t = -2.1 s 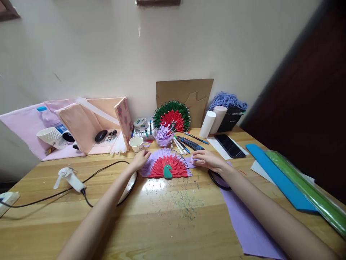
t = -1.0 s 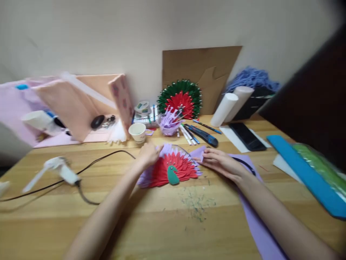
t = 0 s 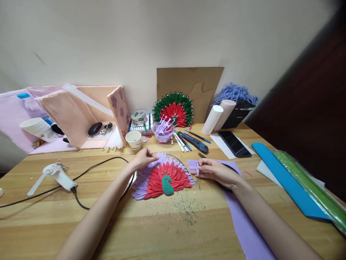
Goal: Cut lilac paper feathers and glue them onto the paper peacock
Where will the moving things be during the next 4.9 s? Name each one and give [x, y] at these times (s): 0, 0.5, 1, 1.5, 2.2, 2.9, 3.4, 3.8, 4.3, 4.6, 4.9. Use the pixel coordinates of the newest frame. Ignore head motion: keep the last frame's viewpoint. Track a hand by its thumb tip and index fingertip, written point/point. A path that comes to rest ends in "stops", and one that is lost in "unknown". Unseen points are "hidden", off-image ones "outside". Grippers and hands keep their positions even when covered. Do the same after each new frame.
red and lilac paper peacock: [164, 178] [165, 186] [165, 189] stops
small lilac paper feather: [197, 170] [194, 170] [190, 165] [170, 161] [169, 164] [168, 165] [168, 163] [168, 164] [169, 163] [168, 164] [168, 166]
left hand: [160, 159]/[153, 156] [166, 169]/[159, 160] [169, 169]/[167, 165] [166, 167]/[166, 167] stops
right hand: [197, 167]/[202, 166] [195, 169]/[200, 169] [189, 163]/[189, 159] [173, 158]/[171, 157] [172, 162]/[171, 160] [169, 164]/[170, 163] [170, 164]/[173, 165] [169, 165]/[173, 164] [170, 160]/[169, 161] [171, 161]/[171, 162] [168, 163]/[170, 165]

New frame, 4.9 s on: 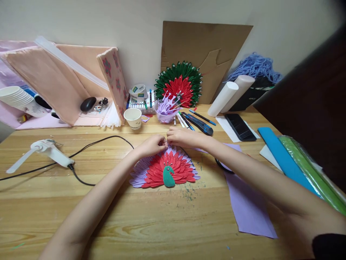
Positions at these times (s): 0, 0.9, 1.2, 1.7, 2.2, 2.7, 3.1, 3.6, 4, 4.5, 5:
left hand: [166, 147]/[167, 148] [167, 146]/[166, 147] [168, 146]/[166, 147] [167, 146]/[167, 147] [167, 140]/[167, 141] stops
right hand: [169, 143]/[172, 146] [173, 146]/[172, 148] [172, 147]/[171, 149] [173, 146]/[171, 148] [174, 145]/[172, 148] [173, 145]/[172, 148] [174, 145]/[173, 148] [174, 145]/[173, 148] [174, 145]/[172, 147] stops

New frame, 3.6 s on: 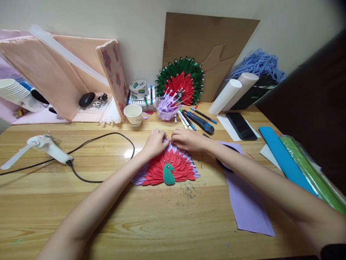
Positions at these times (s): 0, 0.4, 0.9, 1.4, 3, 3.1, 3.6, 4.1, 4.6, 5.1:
red and lilac paper peacock: [167, 166] [167, 166] [167, 166] [167, 166] [170, 158] [171, 160] [176, 155] stops
black-handled scissors: [225, 159] [225, 159] [225, 159] [225, 159] [225, 159] [225, 159] [221, 147] [247, 142] [250, 145] [230, 151]
small lilac paper strip: [204, 146] [204, 146] [204, 146] [204, 146] [204, 146] [204, 146] [203, 139] [211, 130] [222, 138] [206, 118]
left hand: [169, 140]/[167, 140] [167, 140]/[166, 141] [167, 140]/[166, 140] [167, 140]/[166, 140] [171, 174]/[181, 164] [186, 168]/[192, 157] [200, 143]/[196, 133] [206, 130]/[211, 122] [224, 140]/[222, 138] [213, 115]/[206, 107]

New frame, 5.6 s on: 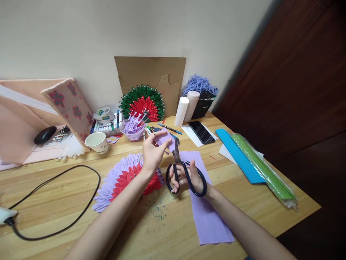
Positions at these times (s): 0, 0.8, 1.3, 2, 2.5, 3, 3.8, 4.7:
small lilac paper strip: [166, 140] [163, 140] [164, 142] [169, 137] [175, 140] [174, 143] [174, 148] [172, 153]
left hand: [171, 139]/[167, 133] [170, 140]/[165, 132] [172, 144]/[168, 136] [172, 146]/[169, 140] [174, 148]/[169, 139] [167, 141]/[163, 135] [172, 143]/[162, 134] [172, 147]/[164, 137]
right hand: [193, 159]/[170, 176] [186, 167]/[175, 177] [188, 168]/[174, 179] [183, 166]/[176, 174] [187, 164]/[175, 174] [184, 168]/[175, 175] stops

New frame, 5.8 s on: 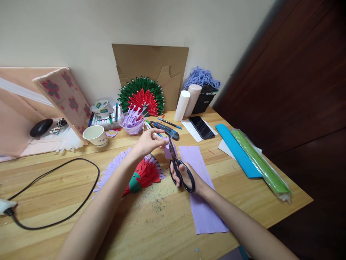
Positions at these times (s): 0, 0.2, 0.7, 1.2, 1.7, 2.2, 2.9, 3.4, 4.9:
black-handled scissors: [176, 162] [176, 162] [177, 160] [191, 154] stops
small lilac paper feather: hidden hidden [165, 140] [171, 147] [180, 150] stops
left hand: [172, 142]/[166, 132] [172, 143]/[166, 133] [167, 138]/[164, 131] [176, 148]/[171, 142] [185, 152]/[182, 148] [182, 153]/[180, 151] [178, 154]/[179, 154] [183, 156]/[183, 158] [182, 150]/[182, 155]
right hand: [180, 164]/[170, 173] [178, 165]/[172, 171] [174, 161]/[173, 168] [191, 155]/[194, 153] [183, 153]/[181, 151] [182, 154]/[180, 150] [185, 155]/[184, 156] [185, 154]/[183, 153] [186, 153]/[182, 151]

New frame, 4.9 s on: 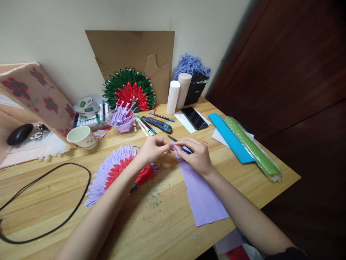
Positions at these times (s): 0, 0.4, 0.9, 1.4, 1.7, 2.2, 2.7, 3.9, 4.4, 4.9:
left hand: [174, 144]/[175, 149] [175, 145]/[175, 148] [174, 147]/[176, 149] [170, 141]/[171, 141] [177, 149]/[179, 147] [176, 147]/[178, 147] [175, 147]/[176, 147] [174, 147]/[174, 150] stops

